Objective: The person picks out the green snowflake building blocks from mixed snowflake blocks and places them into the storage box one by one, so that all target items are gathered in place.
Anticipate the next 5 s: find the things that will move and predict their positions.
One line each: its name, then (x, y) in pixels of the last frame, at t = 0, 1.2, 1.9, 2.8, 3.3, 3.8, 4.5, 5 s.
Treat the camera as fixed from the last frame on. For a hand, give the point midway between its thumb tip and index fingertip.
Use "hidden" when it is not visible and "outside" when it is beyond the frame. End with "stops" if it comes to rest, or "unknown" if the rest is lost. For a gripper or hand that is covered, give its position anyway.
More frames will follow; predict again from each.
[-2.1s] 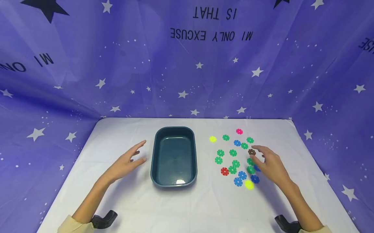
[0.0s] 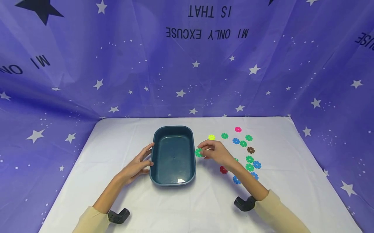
green snowflake block: (199, 153) (162, 175) stops
green snowflake block: (219, 151) (219, 151) (219, 151) (219, 151) (219, 151) (218, 150) (173, 155) (165, 165)
right hand: (199, 151) (162, 173) (190, 147) (221, 151) (221, 152) (220, 149) (174, 154) (165, 162)

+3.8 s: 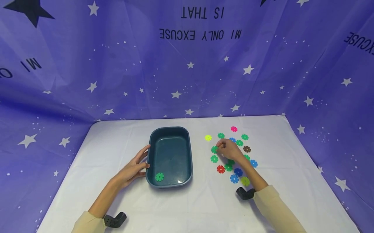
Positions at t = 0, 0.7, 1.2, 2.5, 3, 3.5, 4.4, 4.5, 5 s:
green snowflake block: (214, 150) (170, 156) (162, 167) stops
green snowflake block: (214, 159) (214, 159) (214, 159) (214, 159) (214, 159) (214, 158) (192, 148) (184, 149) (164, 158)
right hand: (217, 149) (171, 155) (162, 164) (195, 145) (213, 157) (213, 159) (191, 148) (184, 147) (163, 157)

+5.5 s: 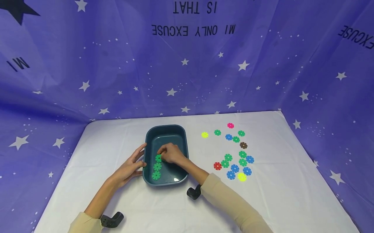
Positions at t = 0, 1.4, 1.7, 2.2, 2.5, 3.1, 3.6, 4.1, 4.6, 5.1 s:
green snowflake block: (228, 157) (228, 157) (228, 157) (228, 157) (228, 157) (228, 158) (206, 144) (172, 145) (161, 148) (159, 151)
right hand: (159, 156) (218, 144) (229, 152) (229, 156) (229, 157) (229, 157) (206, 144) (173, 143) (161, 147) (159, 149)

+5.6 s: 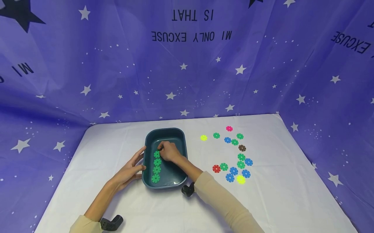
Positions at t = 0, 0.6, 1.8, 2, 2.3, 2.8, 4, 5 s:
green snowflake block: (216, 135) (216, 135) (215, 134) (208, 132) (191, 132) (165, 137) (157, 146) (158, 145)
right hand: (158, 151) (183, 136) (214, 134) (207, 131) (190, 131) (166, 136) (157, 144) (174, 132)

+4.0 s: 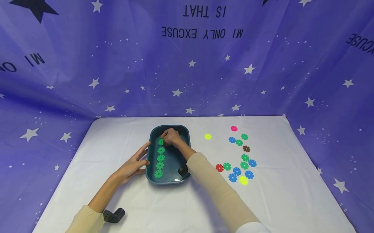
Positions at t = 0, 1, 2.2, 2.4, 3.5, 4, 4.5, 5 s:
green snowflake block: (244, 137) (244, 137) (244, 137) (245, 136) (216, 137) (182, 150) (169, 164) (167, 171)
right hand: (162, 140) (179, 129) (247, 137) (246, 137) (218, 136) (182, 149) (170, 162) (168, 168)

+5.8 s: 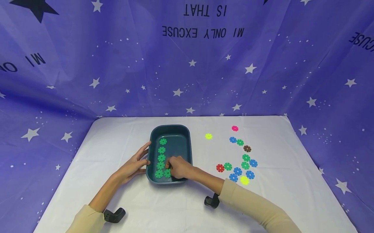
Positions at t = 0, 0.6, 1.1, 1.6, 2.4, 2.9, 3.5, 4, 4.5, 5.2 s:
green snowflake block: (228, 166) (228, 166) (228, 166) (228, 166) (228, 166) (210, 157) (175, 156) (167, 159) (168, 164) (168, 164)
right hand: (168, 171) (185, 161) (224, 162) (228, 168) (228, 167) (210, 157) (176, 154) (167, 158) (168, 161) (168, 162)

